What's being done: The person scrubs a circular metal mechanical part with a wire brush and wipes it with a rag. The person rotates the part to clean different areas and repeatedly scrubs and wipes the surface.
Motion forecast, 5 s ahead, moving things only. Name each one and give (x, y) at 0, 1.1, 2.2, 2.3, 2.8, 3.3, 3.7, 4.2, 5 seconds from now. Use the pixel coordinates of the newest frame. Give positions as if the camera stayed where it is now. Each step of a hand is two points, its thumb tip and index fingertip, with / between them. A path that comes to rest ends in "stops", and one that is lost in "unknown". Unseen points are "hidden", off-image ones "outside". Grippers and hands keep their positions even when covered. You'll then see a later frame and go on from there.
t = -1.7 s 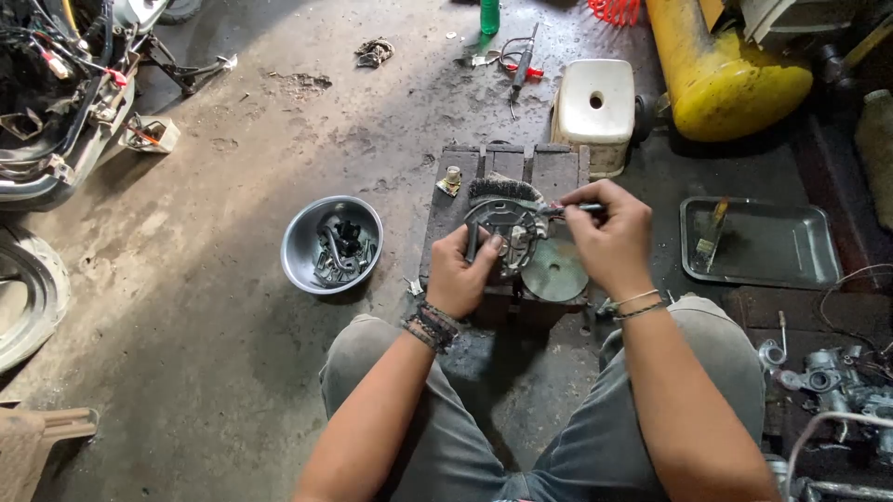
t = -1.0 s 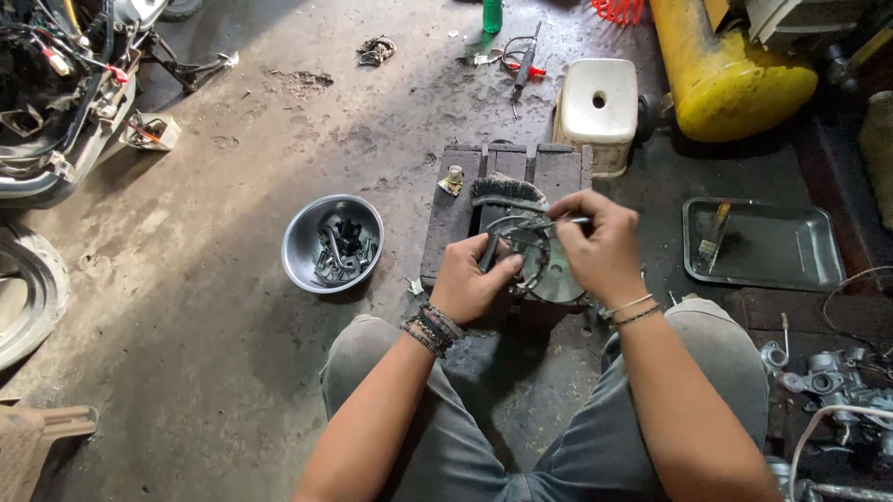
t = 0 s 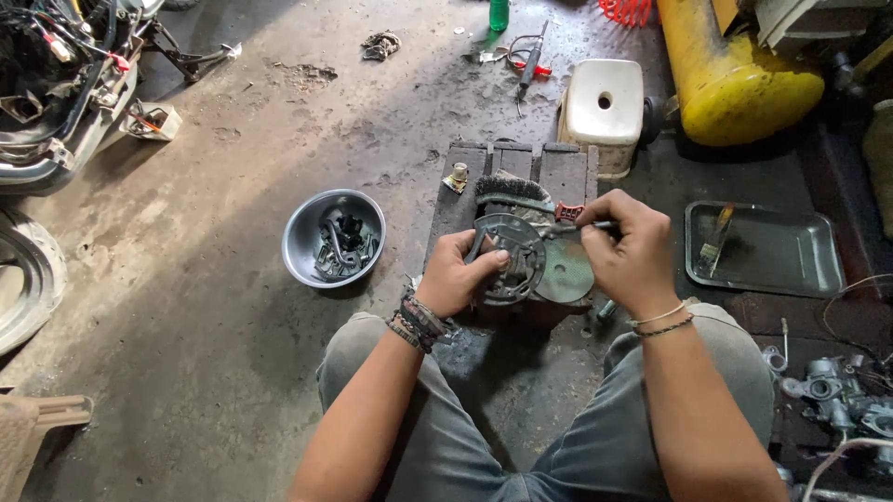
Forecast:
circular dark metal mechanical part: (507, 258) (507, 260) (509, 257) (495, 241) (498, 245) (499, 239) (479, 234) stops
thin metal scraping tool: (583, 227) (565, 232) (557, 228) (569, 220) (571, 221) (573, 217) (563, 219) (560, 226) (552, 233)
left hand: (505, 255)/(494, 265) (510, 264)/(498, 273) (513, 260)/(496, 269) (495, 246)/(481, 257) (500, 252)/(488, 263) (503, 247)/(492, 250) (481, 237)/(470, 240) (478, 227)/(471, 235) (482, 225)/(473, 236)
right hand: (591, 230)/(579, 227) (579, 234)/(563, 231) (563, 233)/(552, 227) (580, 223)/(570, 215) (578, 224)/(566, 216) (579, 220)/(571, 212) (574, 221)/(563, 214) (571, 229)/(559, 221) (560, 234)/(550, 226)

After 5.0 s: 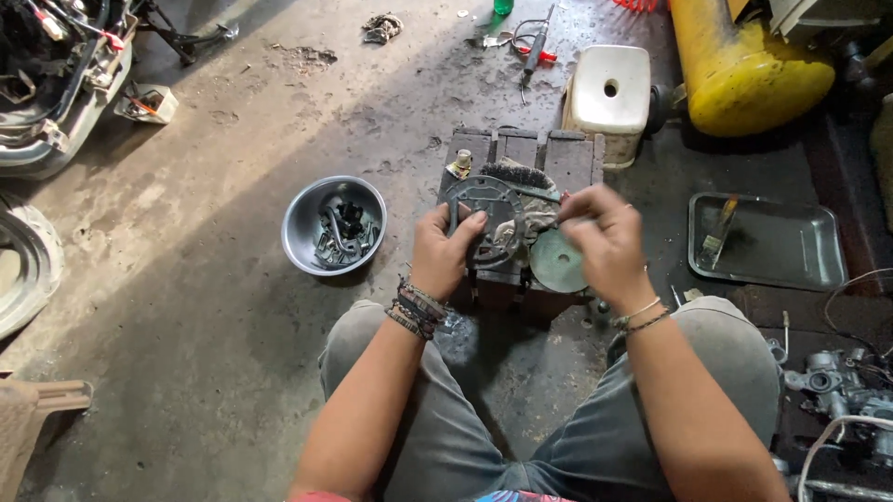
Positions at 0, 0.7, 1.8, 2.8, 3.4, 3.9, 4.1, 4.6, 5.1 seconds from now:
circular dark metal mechanical part: (483, 222) (477, 222) (479, 223) (490, 231) stops
thin metal scraping tool: (558, 223) (574, 206) (562, 224) (527, 250) (560, 201) (554, 203) (549, 223) (560, 216) (566, 207)
left hand: (487, 214)/(478, 225) (476, 214)/(469, 225) (482, 218)/(475, 229) (492, 222)/(484, 234) (495, 222)/(489, 234) (492, 222)/(485, 233) (485, 216)/(478, 227) (498, 227)/(490, 236) (493, 233)/(484, 238)
right hand: (566, 224)/(557, 215) (591, 217)/(577, 209) (572, 233)/(555, 221) (530, 255)/(517, 252) (558, 209)/(548, 203) (552, 210)/(544, 200) (551, 229)/(538, 218) (557, 215)/(546, 202) (568, 214)/(557, 203)

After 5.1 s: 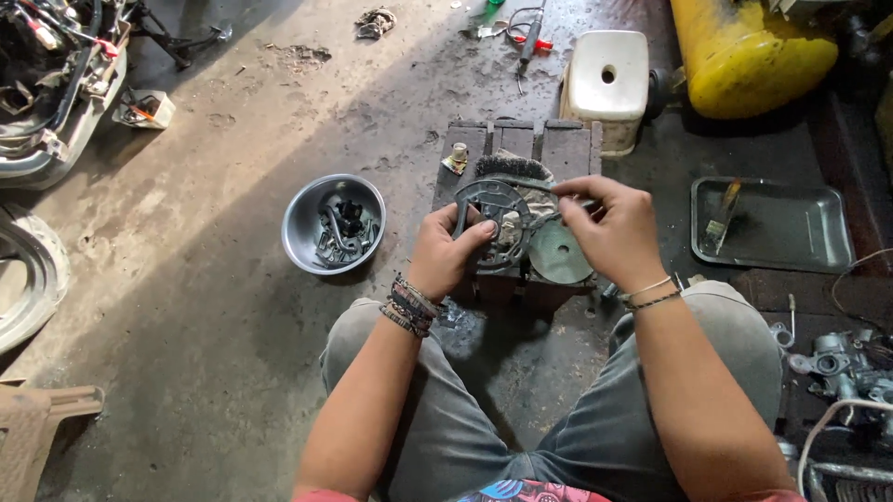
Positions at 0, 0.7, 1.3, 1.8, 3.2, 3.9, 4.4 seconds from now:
circular dark metal mechanical part: (491, 223) (504, 221) (503, 226) (500, 226) (489, 222) (506, 250) (512, 258)
thin metal scraping tool: (564, 197) (554, 225) (552, 232) (550, 232) (573, 189) (566, 191) (547, 239)
left hand: (491, 225)/(482, 231) (510, 224)/(487, 216) (517, 236)/(483, 227) (516, 236)/(479, 230) (501, 229)/(471, 224) (515, 262)/(488, 247) (522, 270)/(494, 252)
right hand: (566, 203)/(555, 193) (552, 230)/(542, 227) (547, 240)/(539, 239) (545, 238)/(541, 244) (571, 195)/(558, 181) (566, 196)/(558, 187) (550, 245)/(542, 238)

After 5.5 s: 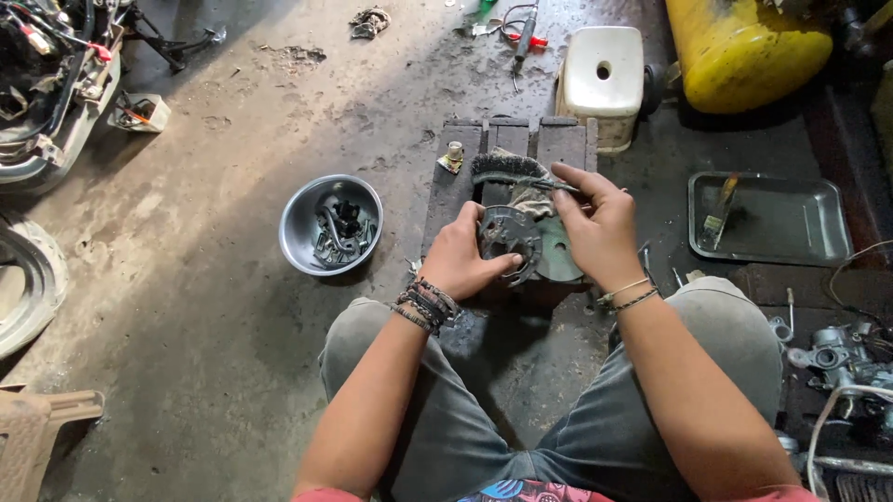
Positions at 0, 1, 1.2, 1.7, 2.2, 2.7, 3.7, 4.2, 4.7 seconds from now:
circular dark metal mechanical part: (508, 244) (525, 210) (506, 200) (512, 204) (514, 212) (514, 219) (512, 220) (511, 217) (474, 204)
thin metal scraping tool: (562, 187) (579, 170) (569, 177) (564, 186) (571, 188) (577, 190) (564, 191) (558, 190) (608, 179)
left hand: (518, 260)/(487, 224) (521, 221)/(521, 222) (507, 213)/(508, 210) (514, 223)/(515, 219) (514, 227)/(512, 229) (516, 231)/(514, 234) (512, 229)/(519, 232) (522, 230)/(522, 236) (462, 205)/(472, 213)
right hand: (560, 192)/(554, 168) (581, 175)/(584, 154) (570, 180)/(566, 161) (555, 182)/(545, 172) (567, 191)/(564, 182) (580, 196)/(566, 187) (567, 196)/(556, 191) (567, 197)/(559, 194) (611, 184)/(599, 174)

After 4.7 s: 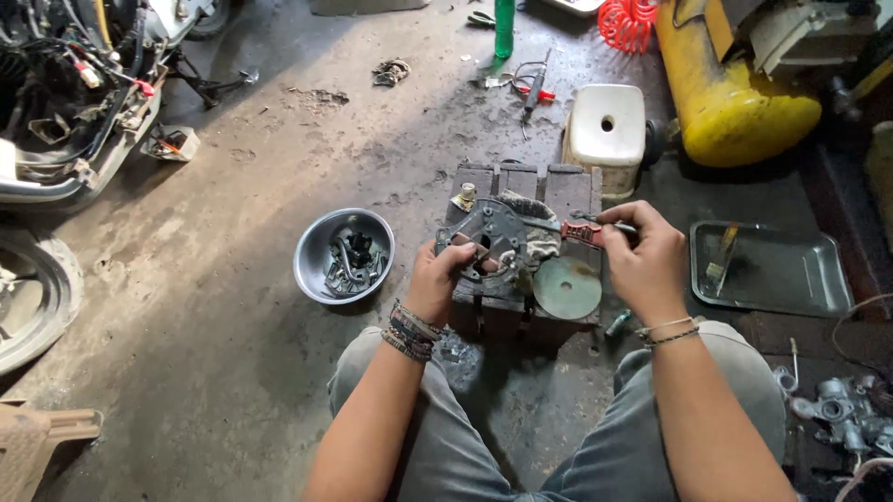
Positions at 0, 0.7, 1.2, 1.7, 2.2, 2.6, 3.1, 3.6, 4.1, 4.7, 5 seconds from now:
circular dark metal mechanical part: (486, 243) (515, 246) (510, 258) (524, 270) (520, 260) (527, 255) (531, 254) (521, 239) (523, 249) (517, 258) (515, 264)
thin metal scraping tool: (611, 226) (568, 228) (573, 232) (570, 244) (566, 242) (599, 230) (595, 231) (536, 272) (544, 260) (562, 249) (548, 259)
left hand: (474, 243)/(483, 251) (515, 252)/(518, 253) (508, 257)/(512, 252) (527, 271)/(523, 270) (523, 263)/(519, 267) (530, 264)/(527, 263) (531, 261)/(528, 256) (518, 256)/(523, 246) (525, 257)/(523, 256) (527, 262)/(520, 260) (526, 268)/(519, 268)
right hand: (614, 230)/(602, 220) (559, 225)/(551, 218) (569, 230)/(560, 229) (567, 237)/(555, 241) (571, 235)/(560, 240) (601, 219)/(586, 226) (587, 232)/(586, 221) (515, 264)/(509, 256) (536, 250)/(528, 252) (553, 241)/(543, 242) (539, 252)/(529, 255)

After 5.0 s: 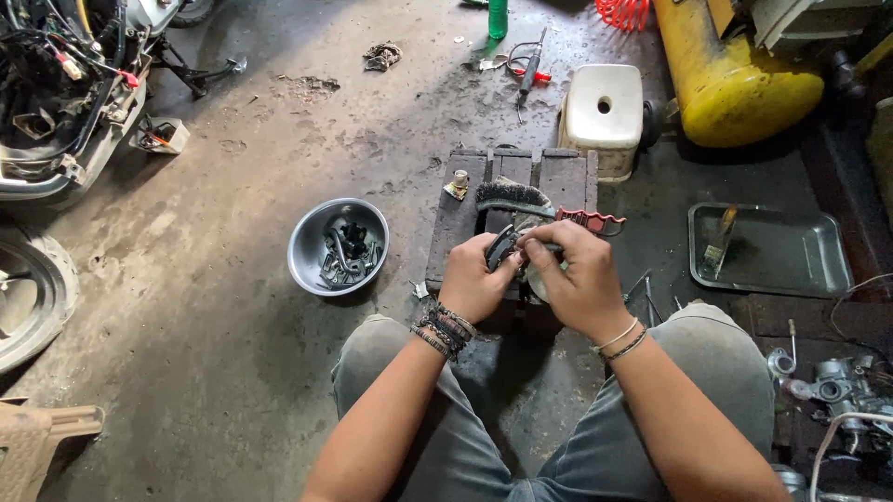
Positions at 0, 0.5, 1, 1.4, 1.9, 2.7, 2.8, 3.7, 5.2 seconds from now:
circular dark metal mechanical part: (508, 251) (519, 263) (525, 278) (524, 277) (526, 278) (525, 272) (522, 276) (528, 282) (514, 269)
thin metal scraping tool: (540, 245) (571, 225) (563, 230) (584, 215) (574, 225) (559, 238) (561, 234) (557, 241) (577, 221)
left hand: (519, 255)/(512, 256) (524, 264)/(516, 269) (529, 278)/(523, 277) (526, 279)/(518, 281) (523, 280)/(517, 283) (527, 276)/(518, 280) (525, 274)/(518, 277) (527, 283)/(519, 287) (515, 275)/(508, 271)
right hand: (531, 238)/(521, 242) (565, 213)/(553, 220) (556, 218)/(549, 225) (581, 204)/(571, 211) (572, 210)/(561, 217) (550, 221)/(540, 230) (555, 224)/(549, 232) (551, 228)/(546, 238) (582, 212)/(572, 215)

